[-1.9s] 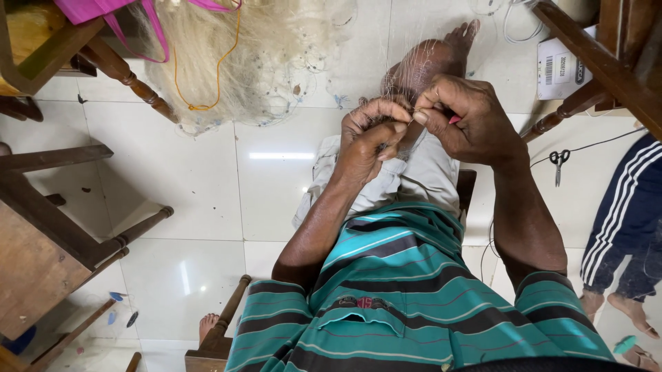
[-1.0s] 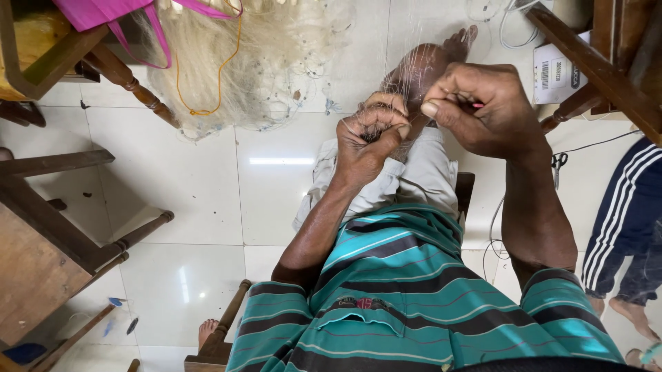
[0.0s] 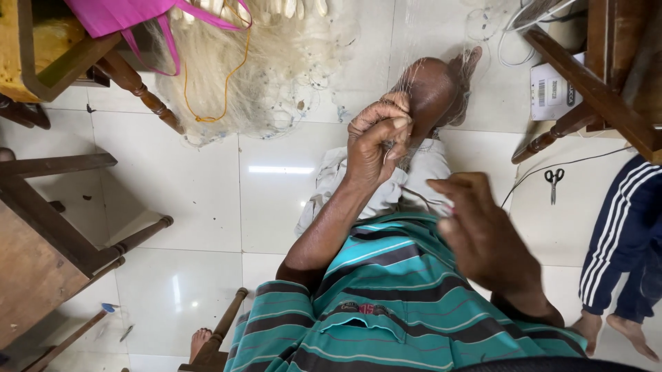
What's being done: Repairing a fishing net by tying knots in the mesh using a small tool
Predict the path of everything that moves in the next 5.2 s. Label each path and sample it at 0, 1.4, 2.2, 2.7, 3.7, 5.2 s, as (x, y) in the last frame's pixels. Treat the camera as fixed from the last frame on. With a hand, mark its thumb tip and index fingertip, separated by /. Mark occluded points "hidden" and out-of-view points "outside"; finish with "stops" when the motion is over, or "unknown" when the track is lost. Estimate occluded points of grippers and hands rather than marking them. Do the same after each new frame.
pink netting needle: hidden (455, 139) (453, 137) (448, 138) (445, 125) (450, 128)
clear nylon fishing net: (401, 103) (410, 102) (411, 101) (419, 100) (417, 95) (420, 95)
left hand: (405, 115)/(405, 108) (424, 119)/(426, 113) (432, 121)/(433, 114) (440, 122)/(440, 116) (430, 112)/(430, 105) (432, 122)/(431, 118)
right hand: (447, 217)/(432, 185) (439, 135)/(443, 137) (441, 137)/(447, 130) (441, 141)/(449, 133) (445, 126)/(448, 121) (432, 124)/(448, 124)

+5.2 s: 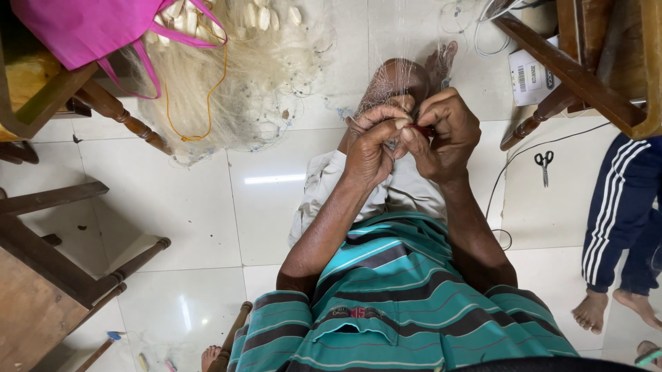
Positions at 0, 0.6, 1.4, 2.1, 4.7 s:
pink netting needle: (422, 128) (416, 123) (429, 131) (445, 141) hidden
clear nylon fishing net: (391, 97) (389, 98) (390, 98) (388, 101) (363, 111)
left hand: (407, 122)/(406, 118) (405, 120)/(406, 113) (409, 120)/(412, 111) (411, 131)/(414, 125) (374, 135)/(372, 131)
right hand: (404, 126)/(420, 124) (410, 122)/(417, 118) (404, 126)/(402, 126) (498, 154)/(475, 122) unknown

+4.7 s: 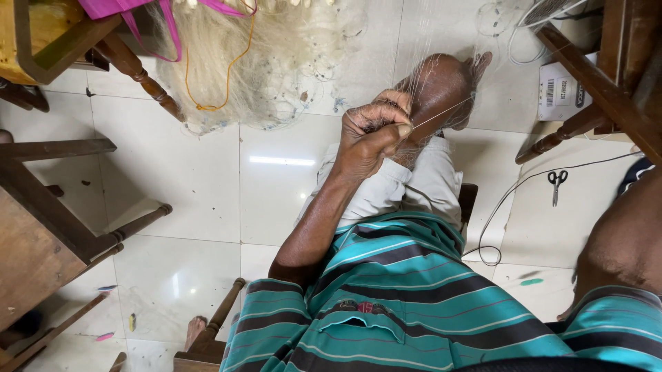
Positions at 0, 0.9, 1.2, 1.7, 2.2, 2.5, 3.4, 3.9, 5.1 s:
pink netting needle: hidden hidden hidden (465, 139) (452, 123) (450, 119) (443, 122) (440, 136) (494, 118)

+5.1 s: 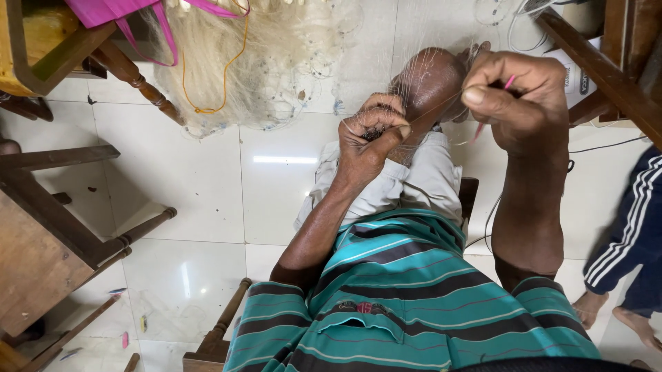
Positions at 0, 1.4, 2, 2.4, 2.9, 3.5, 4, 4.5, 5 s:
pink netting needle: (492, 107) (502, 147) (422, 208) (448, 162) (484, 98) (416, 128) (445, 123) (449, 122) (465, 132)
clear nylon fishing net: (403, 101) (409, 104) (409, 101) (406, 105) (408, 105) (390, 111) (385, 123) (398, 122) (412, 128)
left hand: (408, 127)/(409, 128) (406, 131)/(411, 130) (399, 113)/(410, 118) (387, 104)/(400, 120) (384, 100)/(396, 120) (374, 100)/(388, 110) (355, 89)/(368, 101) (368, 92)/(381, 110) (382, 99)/(395, 113)
right hand: (467, 93)/(471, 101) (514, 102)/(511, 110) (399, 204)/(393, 200) (475, 138)/(449, 123) (469, 105)/(451, 76) (383, 144)/(394, 124) (414, 133)/(419, 133) (418, 134)/(424, 135) (433, 138)/(439, 139)

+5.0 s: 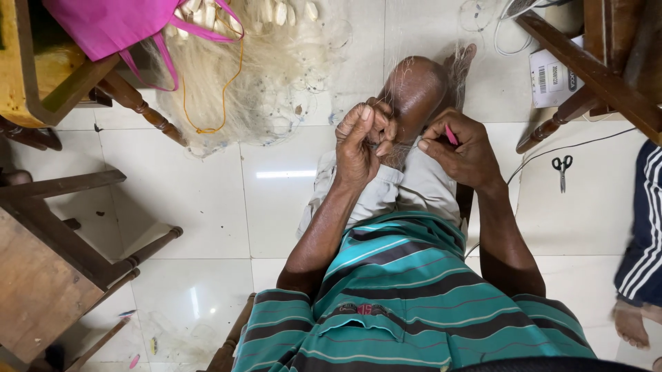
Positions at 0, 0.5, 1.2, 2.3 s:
pink netting needle: (451, 135) (451, 134) (445, 115) hidden
clear nylon fishing net: (399, 134) (397, 135) (390, 134) (368, 136)
left hand: (368, 109)/(382, 122) (360, 106)/(375, 121) (358, 104)/(376, 116) (341, 114)/(349, 115)
right hand: (421, 143)/(427, 143) (420, 144)/(426, 145) (436, 124)/(422, 115) (597, 119)/(603, 104)

